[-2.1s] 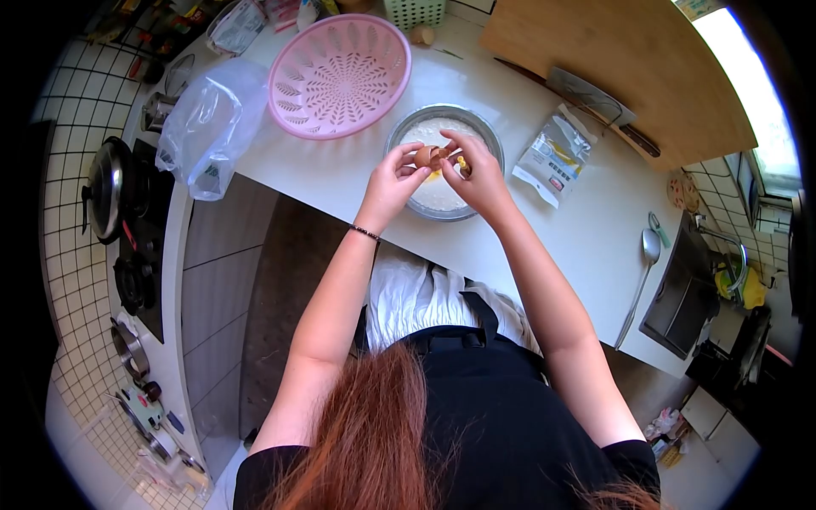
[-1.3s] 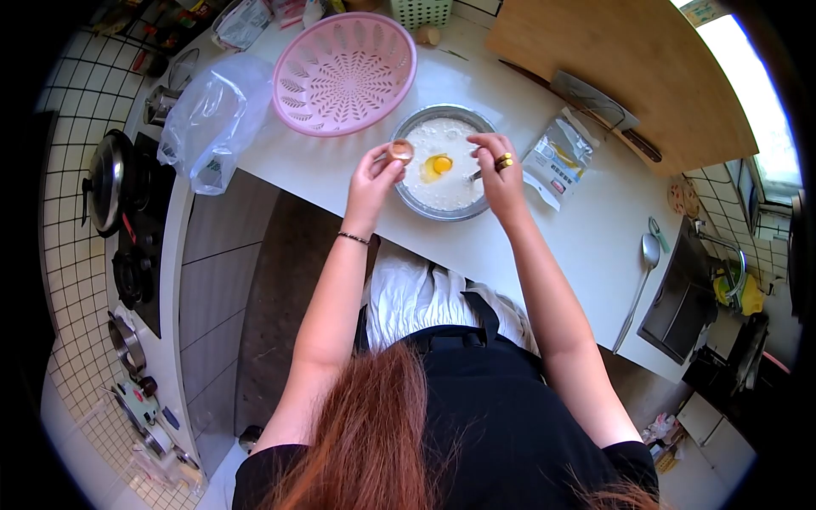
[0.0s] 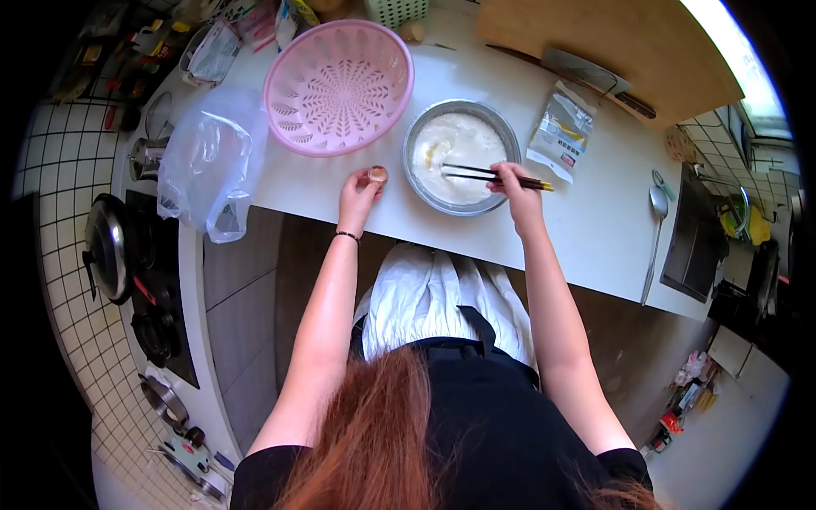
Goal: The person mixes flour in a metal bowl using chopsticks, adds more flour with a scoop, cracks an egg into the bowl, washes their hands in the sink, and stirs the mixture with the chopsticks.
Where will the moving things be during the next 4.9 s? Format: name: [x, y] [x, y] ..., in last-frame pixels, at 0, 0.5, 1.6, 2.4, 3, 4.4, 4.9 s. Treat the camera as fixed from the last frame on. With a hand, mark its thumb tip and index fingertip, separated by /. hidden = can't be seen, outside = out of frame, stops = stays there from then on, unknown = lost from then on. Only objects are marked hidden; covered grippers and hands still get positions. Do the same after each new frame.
left hand: [376, 182]/[371, 171] [363, 192]/[356, 173] [337, 209]/[333, 189] stops

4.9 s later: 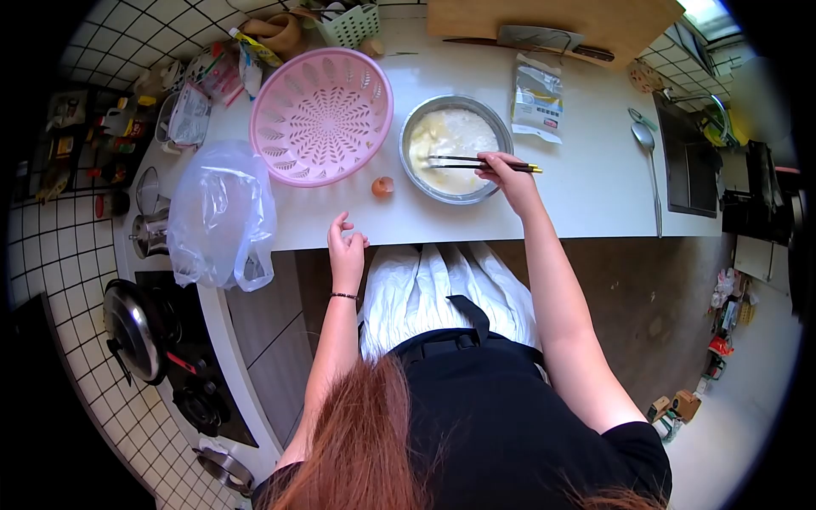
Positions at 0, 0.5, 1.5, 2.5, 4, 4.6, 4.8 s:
pair of black chopsticks with gold ends: [485, 163] [503, 172] [496, 155] stops
left hand: [357, 235]/[347, 214] [360, 237]/[351, 217] [370, 240]/[362, 219] [680, 283]/[685, 275] [706, 195]/[701, 190] [710, 209]/[706, 204] [709, 211]/[705, 206]
right hand: [495, 154]/[485, 153] [521, 162]/[526, 147] [502, 167]/[510, 161] [684, 382]/[685, 380] [720, 146]/[717, 129] [705, 155]/[702, 155] [704, 151]/[702, 152]

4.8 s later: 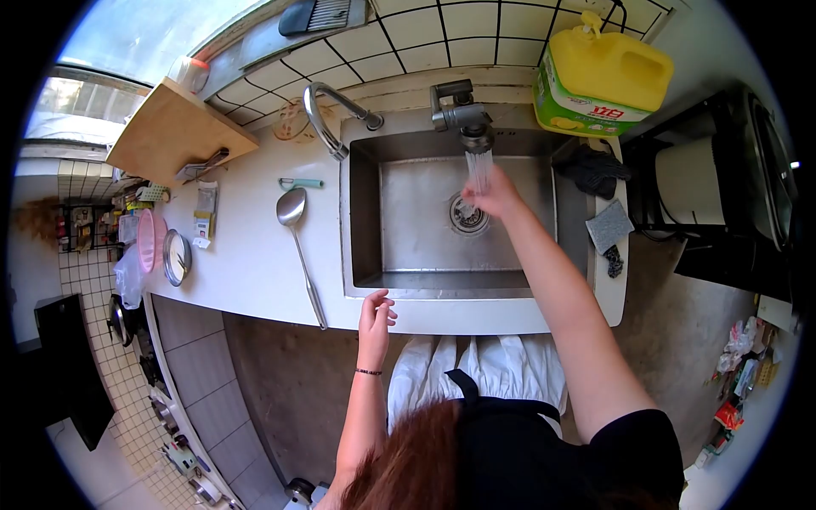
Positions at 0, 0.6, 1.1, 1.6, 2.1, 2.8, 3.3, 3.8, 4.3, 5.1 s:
left hand: [384, 303]/[387, 293] [461, 161]/[480, 164] [490, 143]/[492, 147] [457, 181]/[468, 189] [491, 160]/[491, 161] [458, 165]/[481, 176] [472, 161]/[482, 160] [457, 136]/[474, 135] [476, 151]/[489, 148] [495, 164]/[480, 142]
right hand: [472, 169]/[468, 173] [468, 147]/[463, 146] [494, 160]/[506, 136] [478, 153]/[474, 165] [501, 148]/[507, 148] [493, 156]/[479, 158] [482, 190]/[477, 184] [492, 180]/[490, 156] [477, 162]/[474, 158] [479, 166]/[477, 169]

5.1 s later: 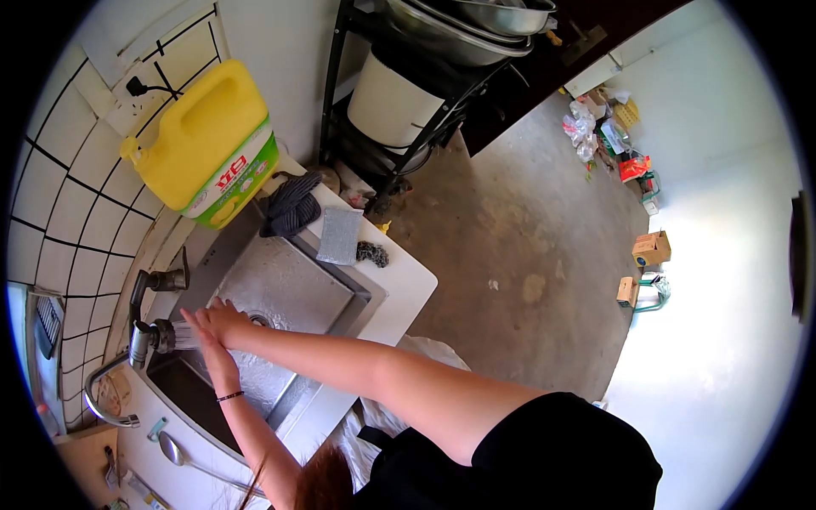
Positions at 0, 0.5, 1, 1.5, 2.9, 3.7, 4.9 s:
left hand: [195, 329]/[183, 311] [183, 325]/[196, 305] [188, 334]/[194, 308] [209, 360]/[216, 368] outside outside outside
right hand: [200, 327]/[205, 325] [189, 332]/[184, 318] [193, 318]/[182, 310] [202, 300]/[199, 285] outside outside outside

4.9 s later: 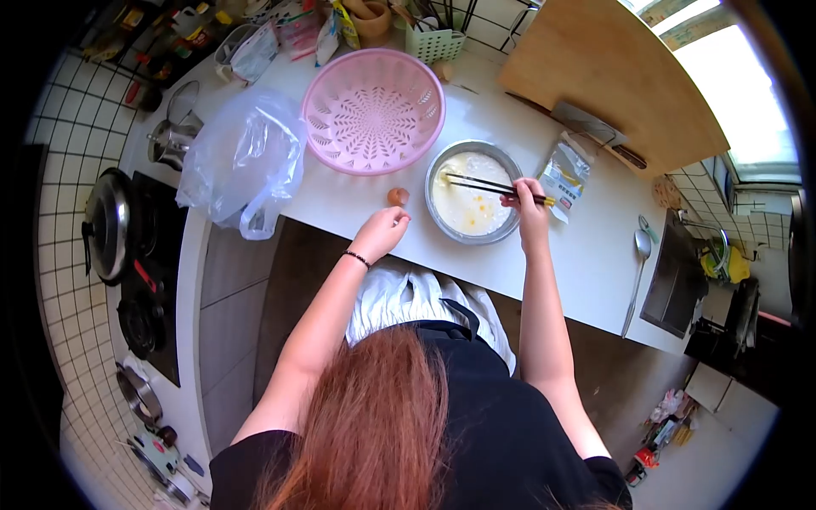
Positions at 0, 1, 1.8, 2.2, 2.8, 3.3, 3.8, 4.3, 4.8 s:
pair of black chopsticks with gold ends: [500, 190] [499, 207] [498, 201] [501, 201] [494, 207] [499, 204] [521, 212] [509, 213] [502, 214]
left hand: [405, 220]/[406, 220] [421, 199]/[425, 193] [425, 191]/[427, 195] stops
right hand: [521, 180]/[512, 185] [512, 214]/[504, 208] [515, 209]/[506, 203] [517, 208]/[508, 202] [515, 210]/[507, 205] [515, 212]/[505, 206] [545, 220]/[535, 214] [532, 215]/[523, 208] [527, 219]/[518, 213]

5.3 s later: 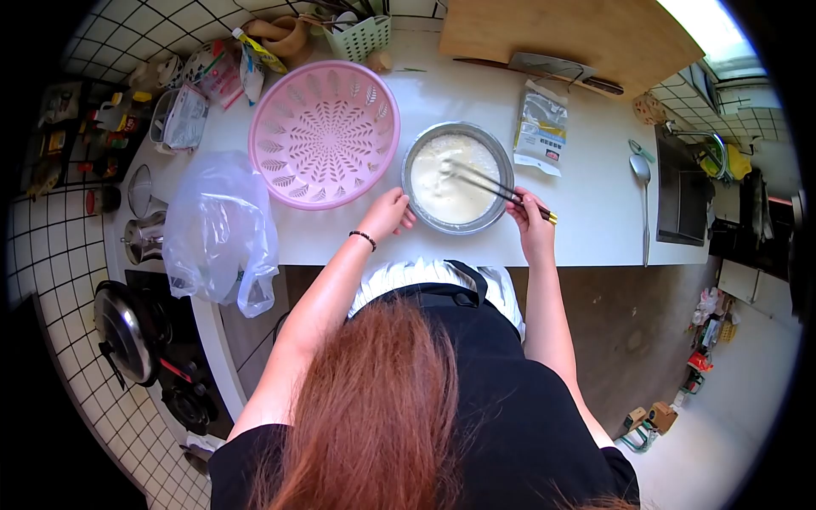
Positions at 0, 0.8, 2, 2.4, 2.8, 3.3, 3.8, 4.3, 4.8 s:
pair of black chopsticks with gold ends: [502, 193] [503, 205] [490, 193] [497, 185] [496, 174] [488, 183] [493, 185] [502, 190] [497, 197]
right hand: [523, 197]/[512, 191] [526, 202]/[514, 196] [518, 193]/[507, 186] [515, 188]/[504, 181] [515, 181]/[504, 173] [507, 181]/[496, 175] [519, 183]/[508, 176] [525, 194]/[513, 188] [513, 197]/[502, 192]

